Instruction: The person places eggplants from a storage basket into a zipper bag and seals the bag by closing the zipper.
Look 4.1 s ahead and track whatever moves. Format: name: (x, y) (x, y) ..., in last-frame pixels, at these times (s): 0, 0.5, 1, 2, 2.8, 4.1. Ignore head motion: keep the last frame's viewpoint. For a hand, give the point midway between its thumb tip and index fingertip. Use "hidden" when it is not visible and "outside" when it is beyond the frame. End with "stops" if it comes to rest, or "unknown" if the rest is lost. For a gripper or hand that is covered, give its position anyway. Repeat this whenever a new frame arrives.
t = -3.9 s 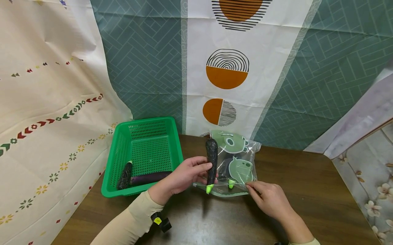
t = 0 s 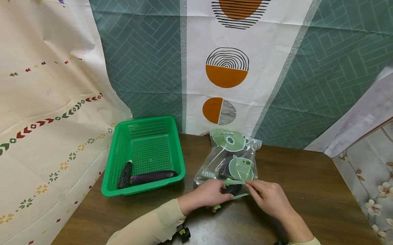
dark wrinkled eggplant with green stem: (229, 193) (229, 194) (233, 188) (237, 182) (239, 178) (240, 176)
left hand: (228, 199) (225, 207) (225, 204) (225, 202) (226, 195) (228, 192)

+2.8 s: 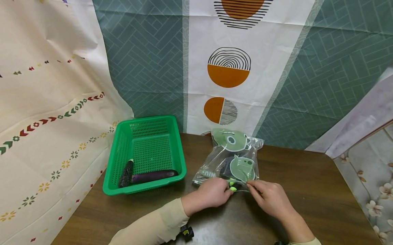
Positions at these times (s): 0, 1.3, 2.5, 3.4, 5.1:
left hand: (227, 194) (229, 192) (220, 178) (177, 147) (136, 168)

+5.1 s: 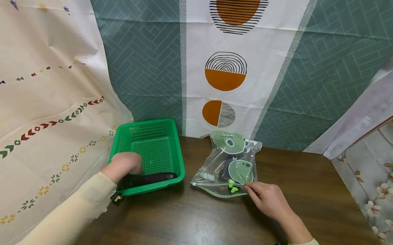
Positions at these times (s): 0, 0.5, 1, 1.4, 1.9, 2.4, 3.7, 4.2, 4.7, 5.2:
dark wrinkled eggplant with green stem: (124, 180) (129, 175) (134, 172) (143, 166) (152, 155) (156, 151) (176, 151) (188, 155) (202, 163) (210, 172)

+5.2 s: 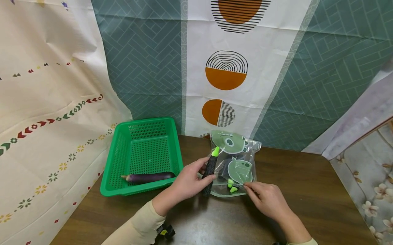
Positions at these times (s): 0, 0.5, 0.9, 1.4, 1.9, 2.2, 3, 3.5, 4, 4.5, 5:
dark wrinkled eggplant with green stem: (210, 171) (216, 182) (217, 191) (217, 198) (216, 201) (214, 204) (208, 201) (206, 199) (207, 196) (209, 195) (209, 193)
left hand: (212, 168) (218, 178) (219, 187) (221, 194) (220, 198) (218, 203) (211, 202) (209, 197) (209, 195) (211, 197) (211, 193)

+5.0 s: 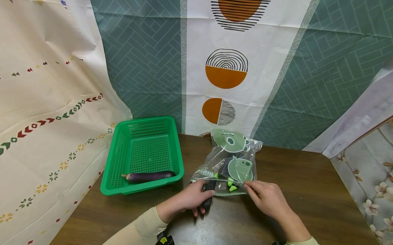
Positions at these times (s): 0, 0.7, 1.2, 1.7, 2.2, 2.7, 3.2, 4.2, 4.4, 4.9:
dark wrinkled eggplant with green stem: (209, 192) (210, 189) (212, 185) (214, 178) (214, 177) (215, 175) (218, 168) stops
left hand: (212, 192) (211, 201) (211, 201) (209, 201) (211, 200) (211, 197) (215, 193) (217, 193) (217, 193) (218, 188)

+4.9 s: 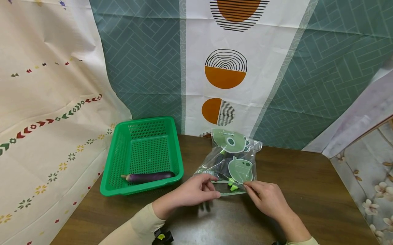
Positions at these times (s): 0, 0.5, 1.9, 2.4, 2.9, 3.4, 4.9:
left hand: (217, 188) (213, 178) (175, 150) (167, 153) (163, 164) (157, 172) (148, 179)

